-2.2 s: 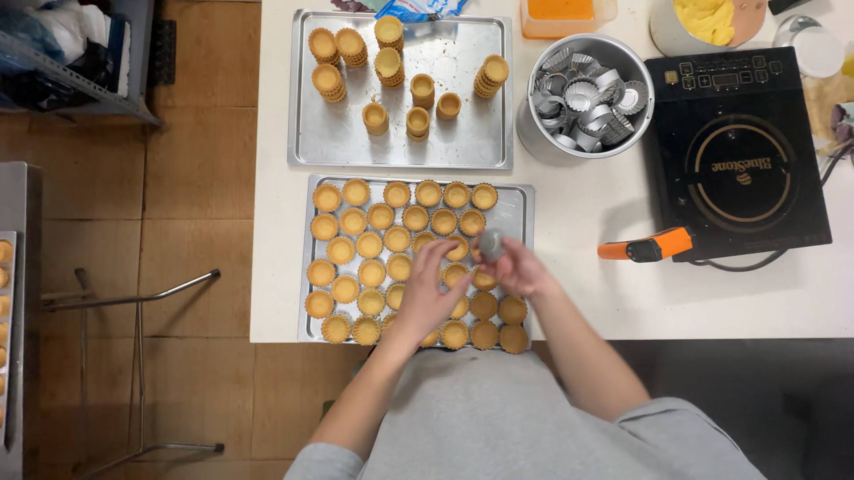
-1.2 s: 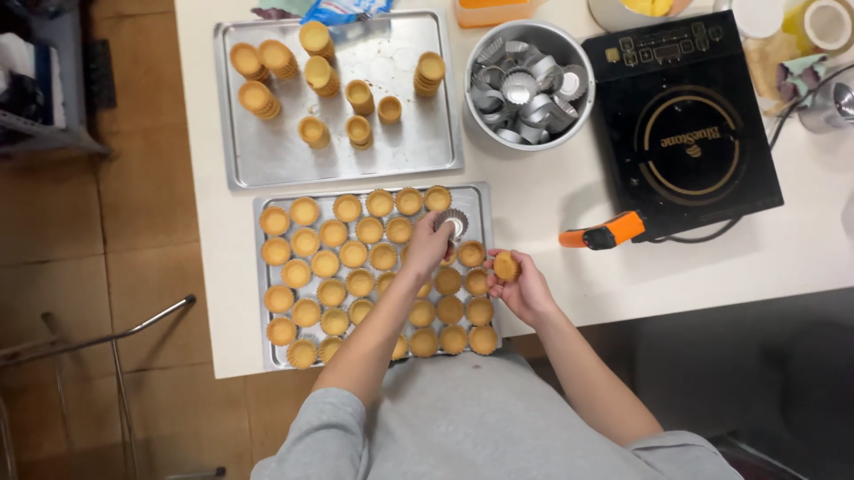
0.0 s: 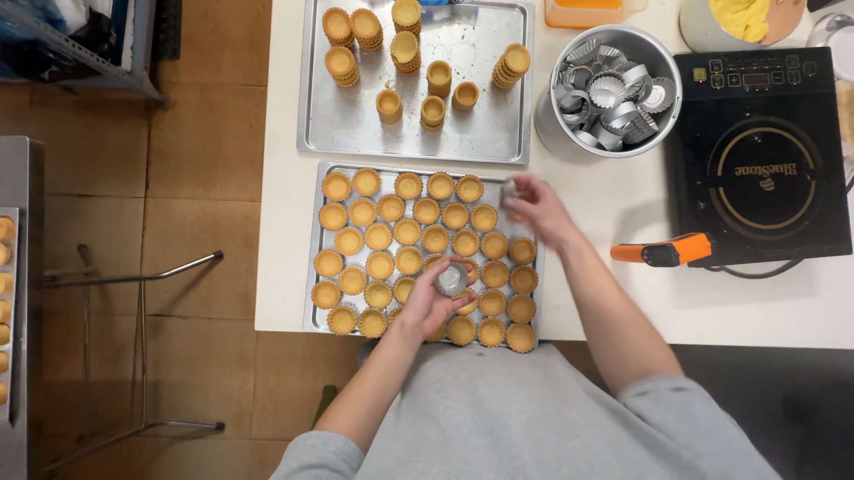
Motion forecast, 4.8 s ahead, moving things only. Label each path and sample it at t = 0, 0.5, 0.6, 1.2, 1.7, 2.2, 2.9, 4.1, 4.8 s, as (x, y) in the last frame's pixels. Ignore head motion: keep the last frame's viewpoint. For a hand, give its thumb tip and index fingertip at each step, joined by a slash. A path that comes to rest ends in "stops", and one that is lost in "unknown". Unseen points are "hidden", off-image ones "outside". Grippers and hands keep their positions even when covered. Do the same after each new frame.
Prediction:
stack of fluted metal tart molds: (451, 280) (464, 279) (461, 281) (447, 282) (439, 292) (435, 292) (440, 264) (422, 284) (437, 285)
golden tart shell: hidden (485, 269) (476, 278) (510, 207) (516, 202) (522, 197) (522, 197) hidden hidden
golden tart shell: (484, 217) (484, 217) (484, 217) (484, 217) (484, 217) (478, 212) (482, 246) (512, 198) (522, 195)
left hand: (444, 261)/(458, 260) (449, 255)/(477, 260) (453, 258)/(474, 260) (437, 263)/(453, 260) (431, 270)/(445, 270) (432, 270)/(442, 269) (472, 270)/(448, 235) (415, 263)/(429, 264) (443, 265)/(443, 260)
right hand: (508, 201)/(506, 182) (462, 296)/(466, 260) (459, 305)/(463, 264) (505, 219)/(511, 192) (489, 218)/(499, 184) (477, 227)/(475, 192) (498, 236)/(469, 227) (502, 210)/(515, 178) (482, 235)/(487, 213)

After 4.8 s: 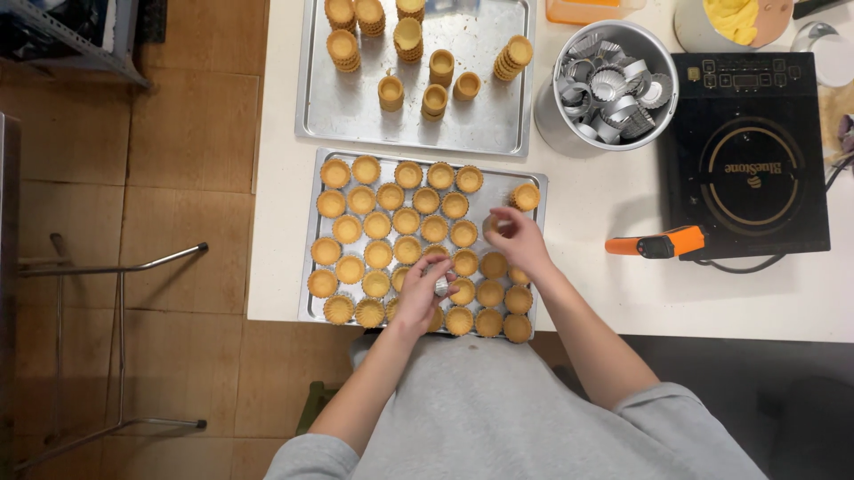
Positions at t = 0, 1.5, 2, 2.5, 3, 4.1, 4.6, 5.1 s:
stack of fluted metal tart molds: (439, 283) (430, 269) (437, 267) (439, 272) (448, 276) (447, 263) (461, 277) (437, 274)
golden tart shell: (495, 229) (519, 197) stops
golden tart shell: (517, 243) (517, 243) (515, 240) (516, 240) (507, 242) (486, 259) (485, 261) (524, 223)
left hand: (446, 263)/(446, 258) (454, 275)/(446, 251) (429, 256)/(440, 241) (434, 249)/(444, 251) (456, 258)/(457, 252) (476, 273)/(462, 238) (489, 300)/(478, 249) (448, 266)/(448, 258)
right hand: (485, 234)/(490, 213) (508, 217)/(522, 177) (500, 253)/(519, 225) (515, 260)/(509, 226) (511, 251)/(516, 222) (500, 251)/(477, 239) (464, 277)/(460, 261) (524, 209)/(512, 206)

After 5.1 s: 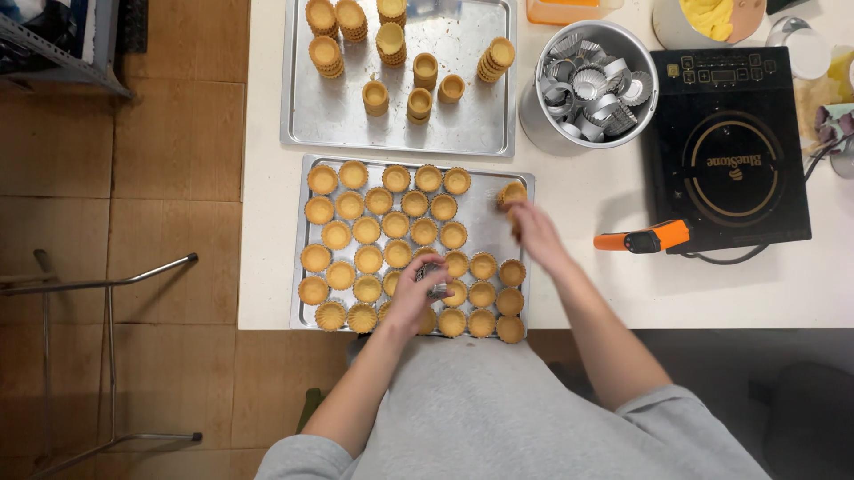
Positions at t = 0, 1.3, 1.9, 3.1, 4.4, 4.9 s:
golden tart shell: (516, 224) (511, 194) (512, 193) (512, 193) hidden hidden
golden tart shell: (511, 272) (511, 272) (506, 267) (474, 272) (509, 194) (514, 193)
left hand: (443, 271)/(442, 263) (421, 266)/(431, 267) (422, 265)/(432, 262) (468, 285)/(454, 254) (432, 270)/(429, 261) (421, 261)/(428, 264)
right hand: (516, 210)/(503, 207) (504, 217)/(508, 175) (497, 282)/(506, 257) (487, 258)/(464, 255) (500, 204)/(513, 175) (476, 257)/(483, 232)

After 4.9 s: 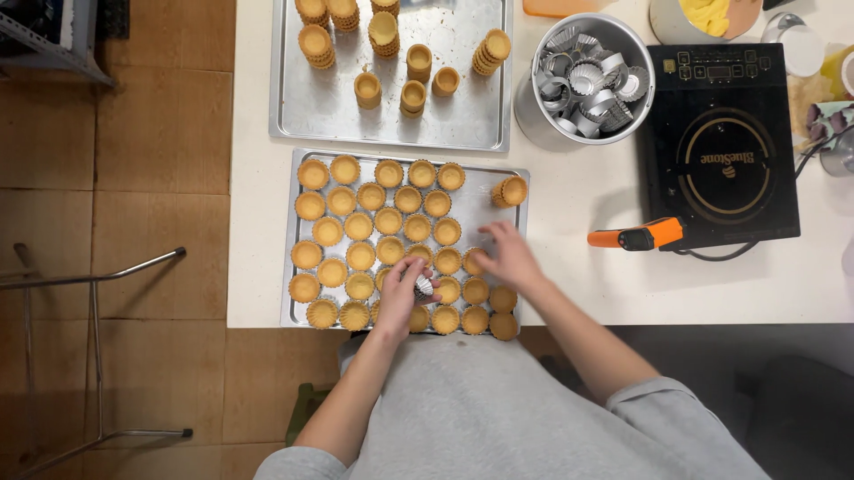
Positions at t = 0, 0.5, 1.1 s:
stack of fluted metal tart molds: (422, 285) (425, 285) (457, 288)
golden tart shell: (474, 261) (489, 248) (470, 275)
left hand: (420, 261)/(427, 263) (429, 265)/(433, 262) (472, 304)/(464, 262)
right hand: (475, 255)/(482, 231) (480, 261)/(486, 236) (467, 270)/(451, 272)

